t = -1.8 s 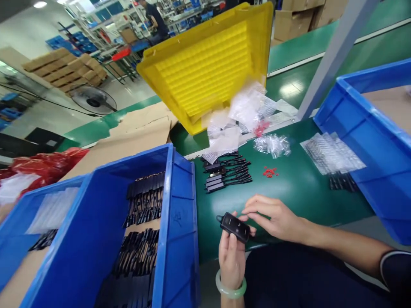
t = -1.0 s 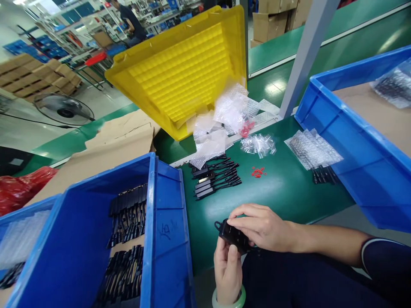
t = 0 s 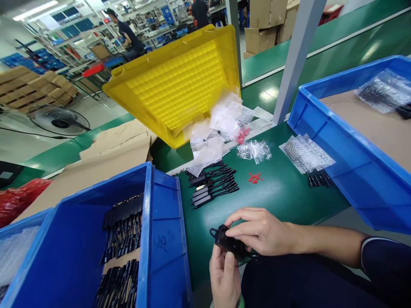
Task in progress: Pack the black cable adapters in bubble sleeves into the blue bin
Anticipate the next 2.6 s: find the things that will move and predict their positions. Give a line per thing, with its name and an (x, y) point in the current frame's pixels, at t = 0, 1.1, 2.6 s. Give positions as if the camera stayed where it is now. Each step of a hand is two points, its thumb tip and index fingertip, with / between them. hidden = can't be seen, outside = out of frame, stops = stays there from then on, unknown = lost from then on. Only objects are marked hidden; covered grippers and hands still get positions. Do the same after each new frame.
black cable adapter: (230, 242) (235, 245) (236, 250)
left hand: (226, 251)/(221, 233) (230, 258)/(229, 235) (232, 266)/(229, 239)
right hand: (237, 237)/(229, 243) (237, 232)/(237, 238) (237, 231)/(235, 237)

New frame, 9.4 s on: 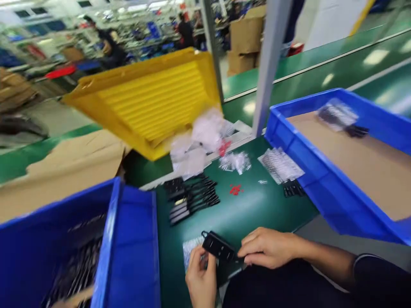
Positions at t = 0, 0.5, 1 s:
black cable adapter: (218, 247) (226, 250) (229, 238)
clear bubble sleeve: (193, 252) (193, 240) (221, 237)
left hand: (212, 252)/(211, 254) (206, 251)/(208, 251) (233, 249)/(235, 246)
right hand: (245, 261)/(239, 266) (249, 252)/(248, 258) (241, 241)/(226, 234)

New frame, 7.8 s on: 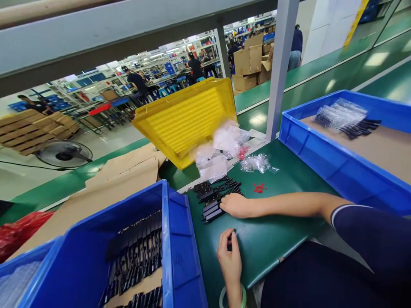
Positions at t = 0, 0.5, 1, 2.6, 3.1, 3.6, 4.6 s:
black cable adapter: (213, 215) (219, 238) (243, 243) hidden hidden (233, 221) (267, 178)
left hand: (237, 233)/(237, 231) (217, 241)/(219, 233) (239, 250)/(229, 238) unknown
right hand: (228, 210)/(224, 211) (239, 234)/(238, 234) (248, 226)/(240, 230) unknown

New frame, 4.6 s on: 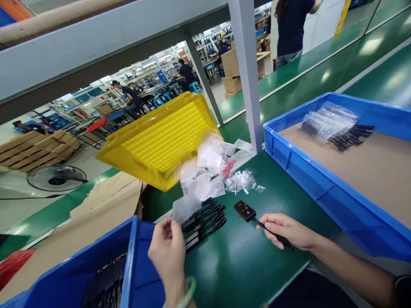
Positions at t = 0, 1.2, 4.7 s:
black cable adapter: (245, 210) (236, 272) (250, 216)
clear bubble sleeve: (185, 209) (207, 281) (247, 214)
left hand: (177, 221)/(176, 220) (230, 269)/(231, 273) (115, 290)/(47, 289)
right hand: (264, 224)/(258, 232) (262, 283)/(263, 293) (257, 217)/(259, 214)

